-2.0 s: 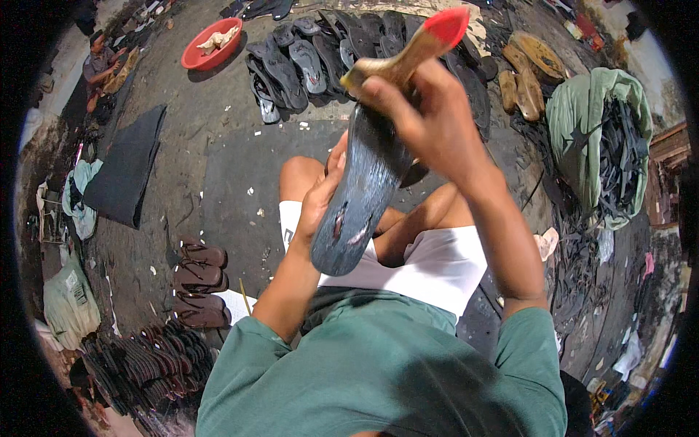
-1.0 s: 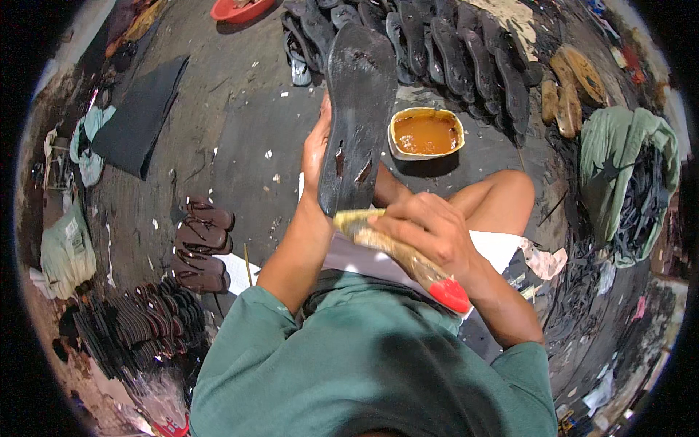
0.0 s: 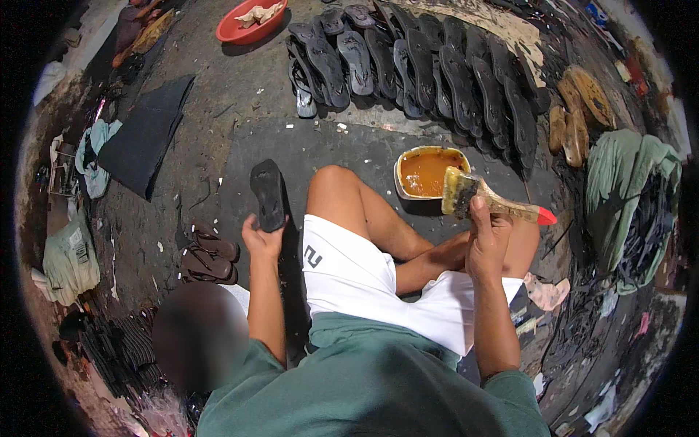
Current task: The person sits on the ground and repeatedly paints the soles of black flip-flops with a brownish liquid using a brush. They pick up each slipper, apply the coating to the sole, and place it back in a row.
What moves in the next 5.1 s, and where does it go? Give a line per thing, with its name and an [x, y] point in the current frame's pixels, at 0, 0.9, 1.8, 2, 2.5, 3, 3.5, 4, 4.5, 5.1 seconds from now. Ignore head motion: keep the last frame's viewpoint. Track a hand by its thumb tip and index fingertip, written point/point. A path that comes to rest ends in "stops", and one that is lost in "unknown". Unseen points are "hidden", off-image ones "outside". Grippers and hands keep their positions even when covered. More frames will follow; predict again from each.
wooden paintbrush with red tip: [491, 201] [496, 196] [451, 185] [457, 183] [501, 162] [564, 162] [478, 183] [563, 176] [556, 187] [534, 189]
flip-flop with black sole: [268, 196] [405, 58] stops
brown flip-flop with black sole: [216, 244] [216, 244] [204, 211] [307, 198] [325, 205] [439, 190] [430, 209] [409, 185] [416, 187] [428, 233]
left hand: [253, 213]/[265, 205] [387, 98]/[382, 100] [220, 209]/[217, 203] [314, 224]/[313, 205] [313, 197]/[327, 178] [389, 174]/[422, 154] [422, 185]/[451, 168] [374, 167]/[406, 151] [384, 173]/[416, 164] [404, 214]/[421, 186]
right hand: [478, 199]/[470, 189] [487, 193]/[483, 186] [440, 190]/[449, 188] [444, 186]/[452, 182] [494, 154]/[481, 149] [562, 152]/[541, 133] [480, 180]/[452, 159] [580, 175]/[559, 144] [573, 186]/[550, 156] [486, 189]/[490, 170]

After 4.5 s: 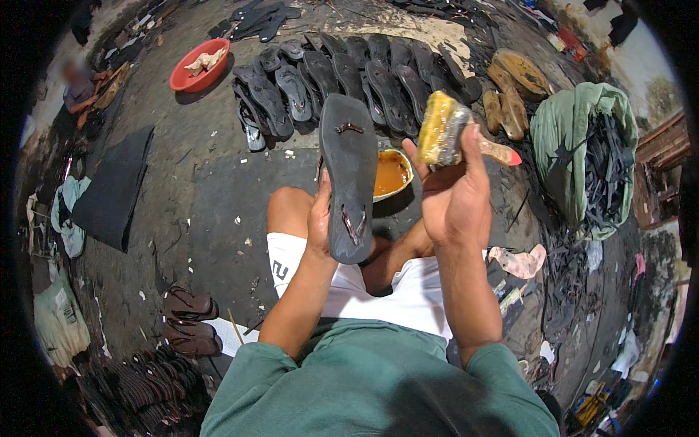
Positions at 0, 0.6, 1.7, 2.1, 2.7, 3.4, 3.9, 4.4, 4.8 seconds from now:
wooden paintbrush with red tip: [466, 139] [437, 141] [428, 142] [432, 161] [368, 310] [394, 195] [359, 243] [445, 176] [424, 174]
brown flip-flop with black sole: [348, 177] [363, 207] [343, 176] [346, 179] [290, 190] [295, 183] [306, 173] [221, 211] [223, 208]
left hand: [323, 176]/[349, 163] [341, 200]/[354, 177] [309, 170]/[340, 151] [317, 155]/[347, 133] [307, 162]/[330, 144] [288, 172]/[319, 163] [308, 151]/[323, 130] [217, 213]/[231, 201] [242, 241]/[243, 238]
right hand: [480, 131]/[455, 116] [394, 153]/[394, 138] [392, 174]/[388, 147] [378, 177]/[374, 158] [349, 298]/[336, 278] [358, 213]/[353, 196] [349, 241]/[332, 214] [419, 180]/[419, 170] [404, 175]/[403, 174]

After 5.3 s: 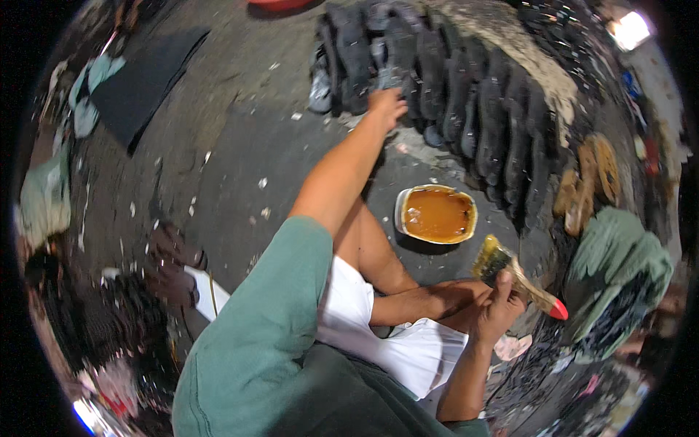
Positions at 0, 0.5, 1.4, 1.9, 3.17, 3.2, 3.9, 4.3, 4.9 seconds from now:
wooden paintbrush with red tip: [518, 279] [480, 202] [465, 230] [461, 228] [482, 346] [493, 339] [523, 329] [583, 309] [497, 358]
brown flip-flop with black sole: [399, 55] [405, 59] [417, 70] stops
brown flip-flop with black sole: [175, 249] [163, 248] [299, 211] [267, 223] [454, 339] [455, 346] [490, 327] [503, 335] [490, 309]
brown flip-flop with black sole: [180, 241] [167, 239] [283, 200] [246, 209] [252, 311] stops
left hand: [400, 89]/[397, 90] [194, 220]/[174, 226] [286, 234]/[276, 214] [262, 243]/[263, 216] [404, 286]/[434, 255] [400, 288]/[434, 257] [417, 248]/[466, 229] [456, 253]/[499, 224] [448, 252]/[476, 223]
right hand: [507, 271]/[504, 266] [465, 201]/[485, 199] [450, 234]/[452, 230] [447, 232]/[450, 233] [469, 332]/[483, 320] [453, 338]/[466, 330] [455, 334]/[473, 324] [537, 305]/[553, 298] [447, 355]/[467, 350]

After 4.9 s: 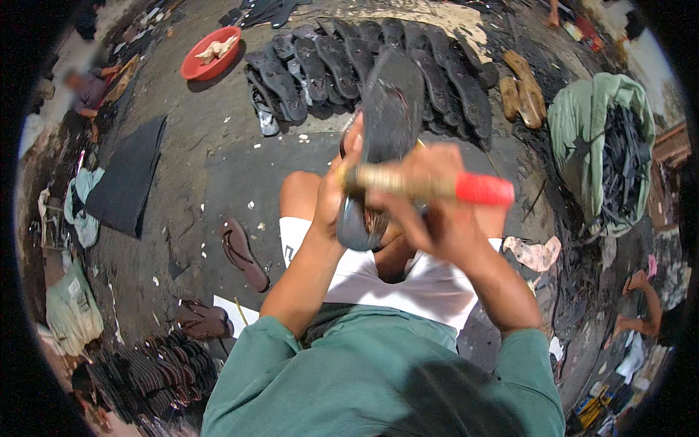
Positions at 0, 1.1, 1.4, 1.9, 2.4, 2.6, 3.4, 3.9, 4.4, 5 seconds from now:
wooden paintbrush with red tip: [424, 184] [371, 258] [451, 182] [449, 168] [404, 140] [411, 155] [461, 116] [399, 200] [468, 107] [458, 168]
brown flip-flop with black sole: [380, 147] [317, 148] [287, 131] [287, 76] stops
brown flip-flop with black sole: [244, 255] [244, 255] [244, 255] [244, 255] [228, 236] [255, 183] [326, 187] [362, 188] [381, 196] [367, 171]
left hand: [350, 145]/[368, 122] [296, 141]/[317, 127] [273, 129]/[287, 127] [263, 112]/[261, 112] [251, 266]/[223, 268] [276, 243]/[260, 230] [299, 186]/[323, 168] [332, 183]/[359, 165] [343, 189]/[365, 172] [314, 174]/[349, 163]
right hand: [379, 204]/[376, 180] [357, 257]/[347, 243] [422, 187]/[425, 182] [425, 170]/[431, 169] [394, 149]/[403, 142] [400, 163]/[407, 160] [445, 109]/[432, 105] [368, 216]/[367, 201] [422, 115]/[423, 102] [410, 168]/[418, 155]

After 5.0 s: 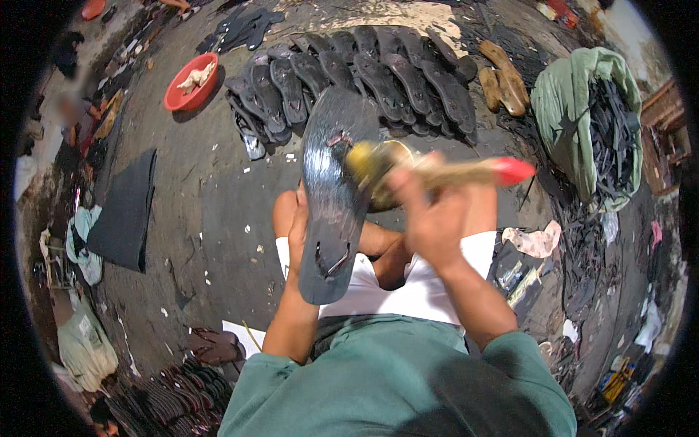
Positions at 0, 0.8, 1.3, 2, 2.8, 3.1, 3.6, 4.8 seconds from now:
wooden paintbrush with red tip: [437, 172] [417, 226] [386, 302] [377, 224] [391, 72] [456, 90] [436, 191] [456, 150]
brown flip-flop with black sole: [334, 194] [339, 184] [319, 171] [342, 170] [350, 201] [341, 180] [363, 138] hidden
left hand: [299, 196]/[331, 180] [309, 172]/[349, 164] [285, 157]/[324, 138] [316, 144]/[364, 138] [326, 187]/[346, 160] [322, 194]/[341, 184] [323, 134]/[355, 124] [284, 147]/[287, 147]
right hand: [388, 178]/[396, 164] [384, 241]/[372, 219] [372, 282]/[361, 274] [364, 225]/[352, 196] [359, 102]/[353, 84] [417, 95]/[406, 78] [395, 188]/[390, 164] [441, 148]/[447, 157]

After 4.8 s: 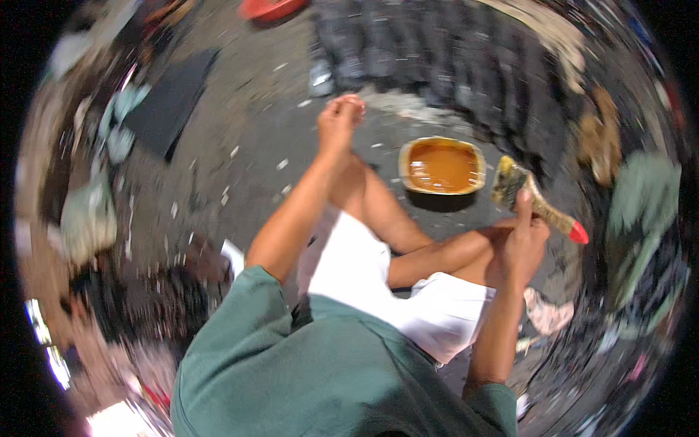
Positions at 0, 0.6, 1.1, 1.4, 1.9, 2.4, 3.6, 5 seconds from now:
wooden paintbrush with red tip: [535, 203] [503, 135] [483, 146] [500, 138] [465, 185] [520, 183] [452, 269] [572, 240]
brown flip-flop with black sole: [205, 258] [197, 249] [192, 197] [277, 192] [321, 195] [401, 213] [400, 210] [394, 198]
brown flip-flop with black sole: [204, 271] [198, 255] [224, 182] [254, 179] stops
left hand: [354, 100]/[358, 100] [228, 244]/[200, 258] [235, 210]/[201, 198] [300, 227]/[284, 196] [333, 200]/[336, 177] [369, 179]/[401, 152] [354, 149]/[411, 152] [350, 174]/[379, 170]
right hand: [522, 194]/[521, 201] [480, 134]/[487, 137] [472, 146]/[492, 138] [479, 140]/[491, 138] [453, 193]/[462, 194] [504, 170]/[496, 151] [404, 277]/[399, 246] [544, 216]/[557, 183]

